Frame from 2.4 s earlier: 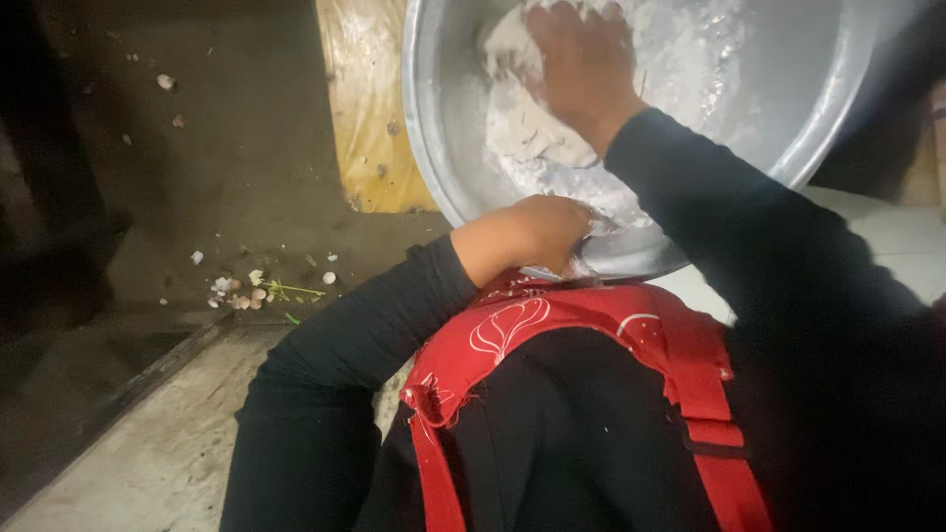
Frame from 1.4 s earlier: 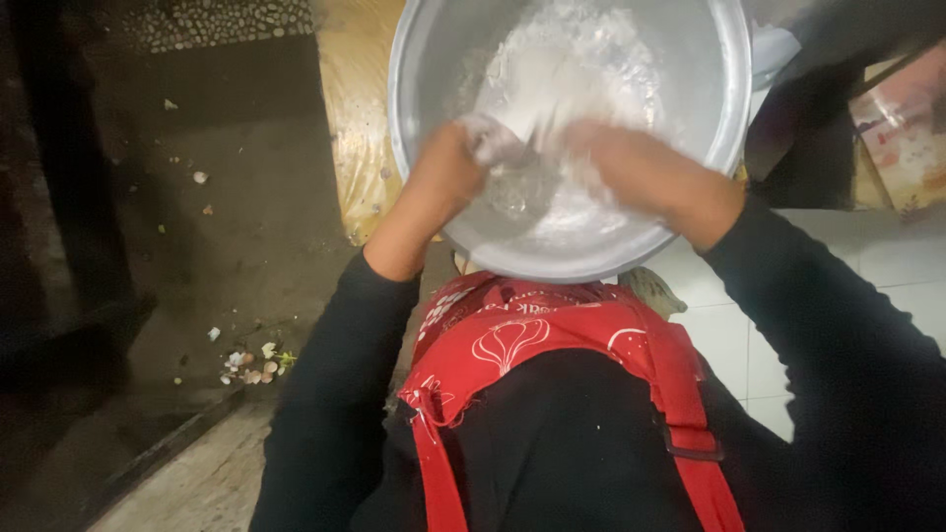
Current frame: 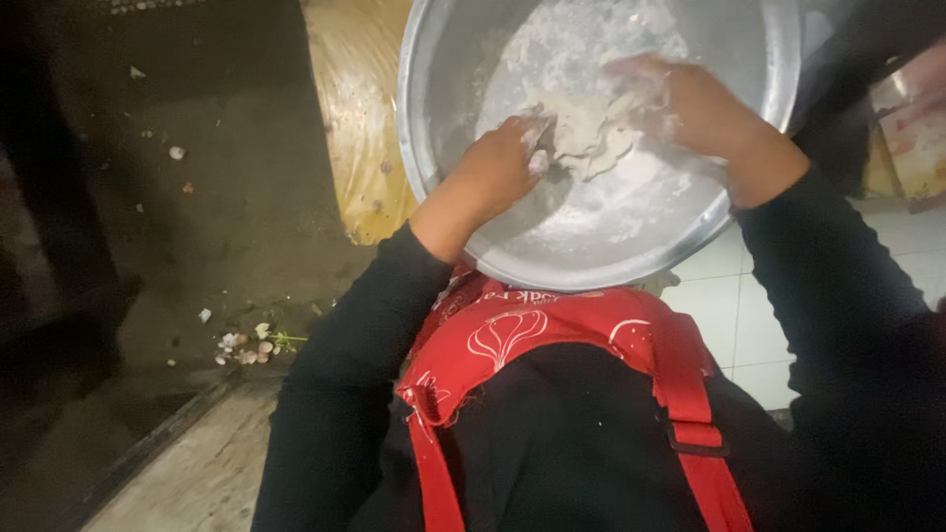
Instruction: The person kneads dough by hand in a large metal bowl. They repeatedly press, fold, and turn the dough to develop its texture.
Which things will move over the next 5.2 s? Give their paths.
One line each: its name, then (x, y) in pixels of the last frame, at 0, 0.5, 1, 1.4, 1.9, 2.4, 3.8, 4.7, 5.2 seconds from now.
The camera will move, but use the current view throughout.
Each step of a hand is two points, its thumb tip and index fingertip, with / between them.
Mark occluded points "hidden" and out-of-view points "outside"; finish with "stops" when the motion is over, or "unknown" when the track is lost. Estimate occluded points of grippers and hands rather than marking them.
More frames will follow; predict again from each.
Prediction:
lump of white dough: (591, 126) (570, 108) (527, 109) (507, 78) (539, 56) (556, 73) (567, 138) (552, 134) (541, 117)
left hand: (546, 164)/(551, 117) (487, 269)/(519, 234) (515, 248)/(528, 229) (529, 245)/(540, 225) (521, 260)/(525, 243) (485, 85)/(491, 85) (532, 169)/(580, 123) (551, 104)/(553, 77) (540, 64)/(543, 27)
right hand: (634, 129)/(613, 88) (605, 96)/(616, 54) (528, 157)/(500, 114) (493, 54)/(499, 25) outside (573, 170)/(541, 141) (621, 90)/(602, 69) (589, 102)/(577, 87) (596, 96)/(589, 85)

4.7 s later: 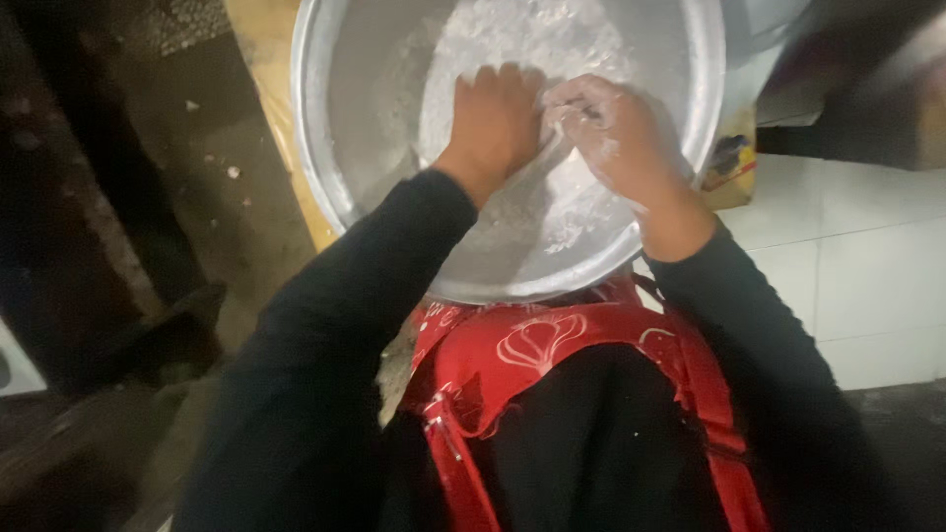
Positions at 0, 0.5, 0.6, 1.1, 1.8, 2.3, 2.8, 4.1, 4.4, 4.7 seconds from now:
lump of white dough: (535, 148) (524, 130) (528, 117) (539, 112) (513, 125) (509, 75) (503, 78) (564, 160) (562, 128) (583, 170)
left hand: (535, 114)/(534, 85) (522, 72)/(521, 33) (534, 69)/(520, 33) (510, 43)/(510, 22) (505, 174)/(492, 144) (504, 143)/(454, 94) (481, 129)/(443, 103) (482, 135)/(458, 103) (452, 104)/(477, 123) (440, 107)/(462, 102)
right hand: (564, 117)/(552, 102) (571, 109)/(565, 97) (582, 101)/(573, 85) (568, 91)/(580, 67) (549, 185)/(509, 144) (518, 82)/(488, 58) (509, 80)/(506, 30) (528, 161)/(508, 97) (541, 135)/(565, 72) (595, 218)/(583, 152)

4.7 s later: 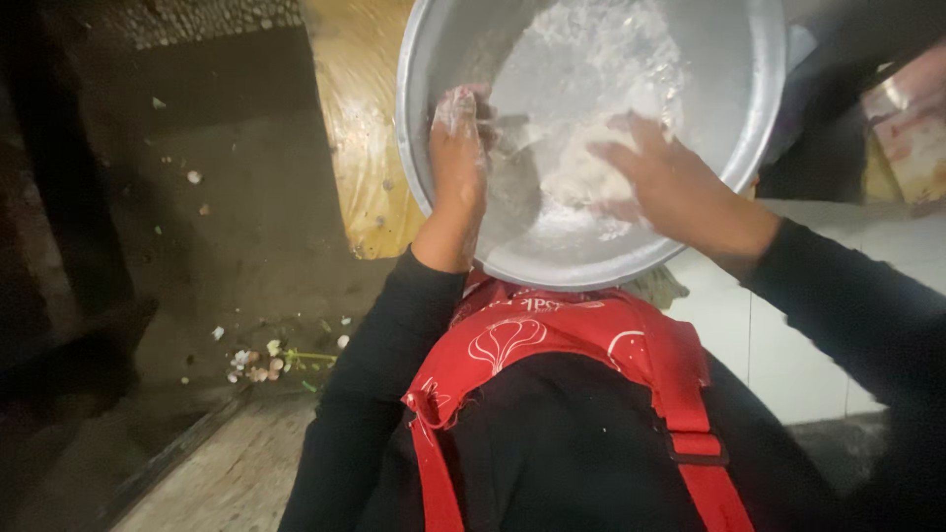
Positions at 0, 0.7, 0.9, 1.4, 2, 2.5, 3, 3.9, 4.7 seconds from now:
lump of white dough: (594, 163) (564, 133) (554, 109) (575, 128) (568, 132) (548, 113) (518, 110) (512, 79) (564, 112)
left hand: (465, 92)/(484, 93) (495, 97)/(502, 90) (497, 107)/(504, 92) (487, 99)/(485, 87) (517, 117)/(514, 108) (560, 240)/(550, 212) (565, 238)/(567, 221) (577, 250)/(570, 226) (538, 281)/(547, 231)
right hand: (603, 208)/(595, 146) (558, 142)/(548, 105) (552, 94)/(543, 72) (570, 128)/(564, 71) (626, 136)/(603, 118) (565, 131)/(590, 86) (541, 134)/(500, 95) (529, 40)/(530, 13) (630, 59)/(631, 55)

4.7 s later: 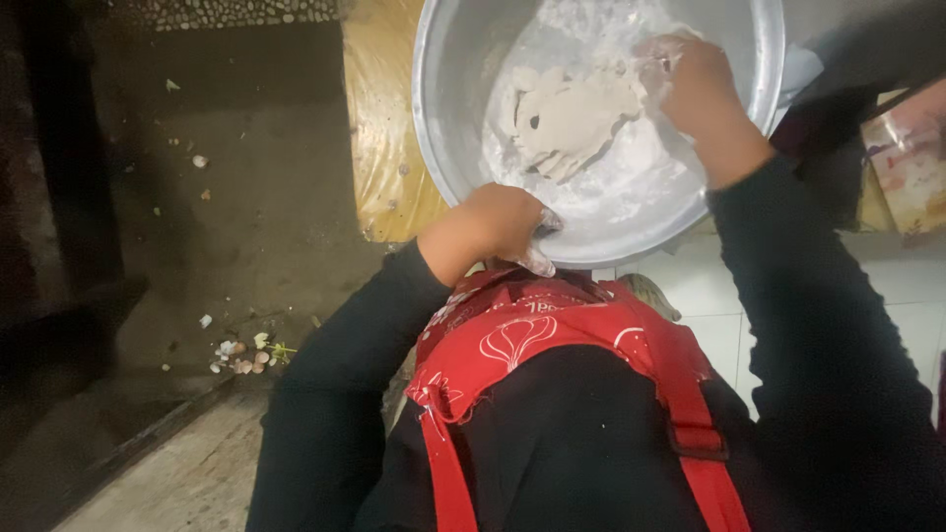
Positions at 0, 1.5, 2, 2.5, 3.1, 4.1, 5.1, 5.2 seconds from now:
lump of white dough: (573, 115) (500, 129) (561, 85) (572, 118) (559, 150) (529, 110) (552, 109) (553, 103)
left hand: (542, 276)/(552, 228) (540, 259)/(542, 236) (547, 271)/(553, 230) (552, 271)/(567, 225) (549, 265)/(554, 226) (555, 250)/(554, 233) (556, 268)/(556, 231) (555, 269)/(553, 232)
right hand: (641, 68)/(642, 64) (516, 124)/(509, 95) (577, 90)/(587, 54) (607, 85)/(608, 68) (575, 192)/(557, 141) (516, 67)/(530, 44) (619, 46)/(588, 10) (588, 36)/outside

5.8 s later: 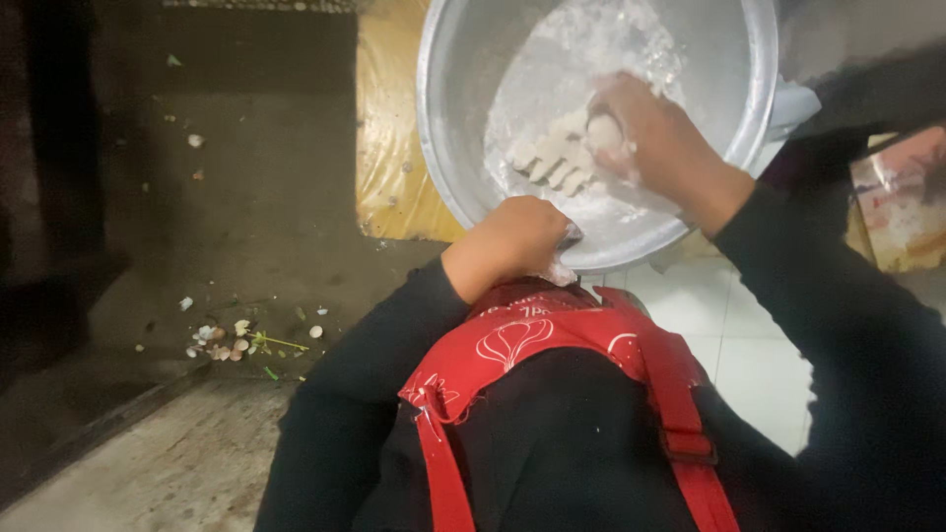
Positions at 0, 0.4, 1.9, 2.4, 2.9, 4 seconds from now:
lump of white dough: (573, 148) (573, 142) (577, 155) (577, 155) (577, 155) (594, 130)
left hand: (563, 282)/(560, 246) (571, 285)/(563, 250) (580, 202)/(566, 170) (564, 154)/(571, 158) (603, 182)/(591, 169) (563, 123)/(591, 93)
right hand: (595, 157)/(595, 111) (609, 145)/(593, 130) (707, 116)/(583, 122) (750, 128)/(627, 74) (655, 146)/(610, 106) (642, 101)/(633, 103)

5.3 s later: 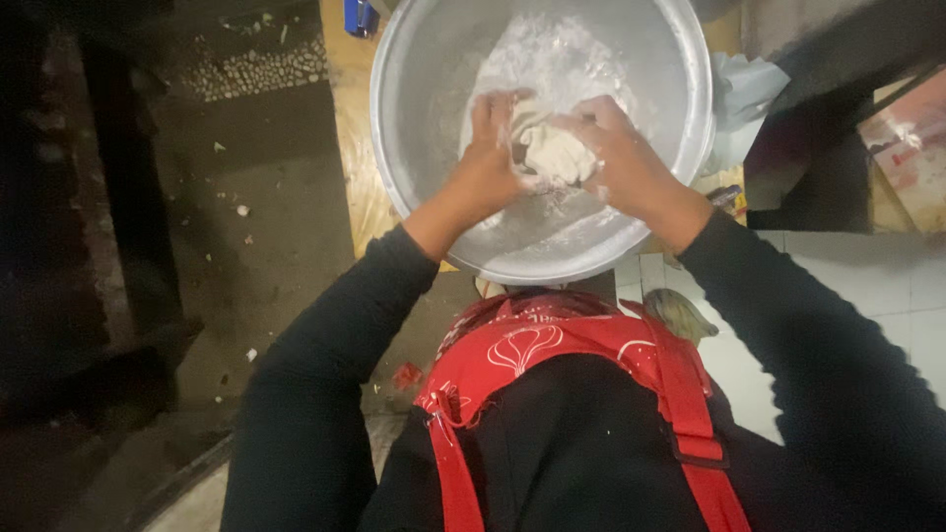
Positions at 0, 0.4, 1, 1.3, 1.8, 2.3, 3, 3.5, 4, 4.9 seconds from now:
lump of white dough: (553, 148) (546, 172) (554, 133) (553, 111) (551, 99) (538, 123) (553, 133) (542, 158) (533, 139) (544, 113)
left hand: (563, 183)/(536, 85) (523, 206)/(526, 124) (525, 135)/(538, 96) (529, 130)/(530, 85) (551, 134)/(537, 104) (519, 210)/(519, 130) (531, 147)/(501, 92) (514, 189)/(524, 116) (522, 155)/(509, 127) (536, 153)/(502, 89)
right hand: (565, 182)/(546, 117) (575, 192)/(536, 142) (571, 152)/(560, 99) (575, 100)/(567, 79) (575, 113)/(562, 80) (590, 184)/(552, 137) (575, 155)/(576, 120) (545, 191)/(543, 126) (550, 139)/(542, 107) (569, 137)/(579, 85)

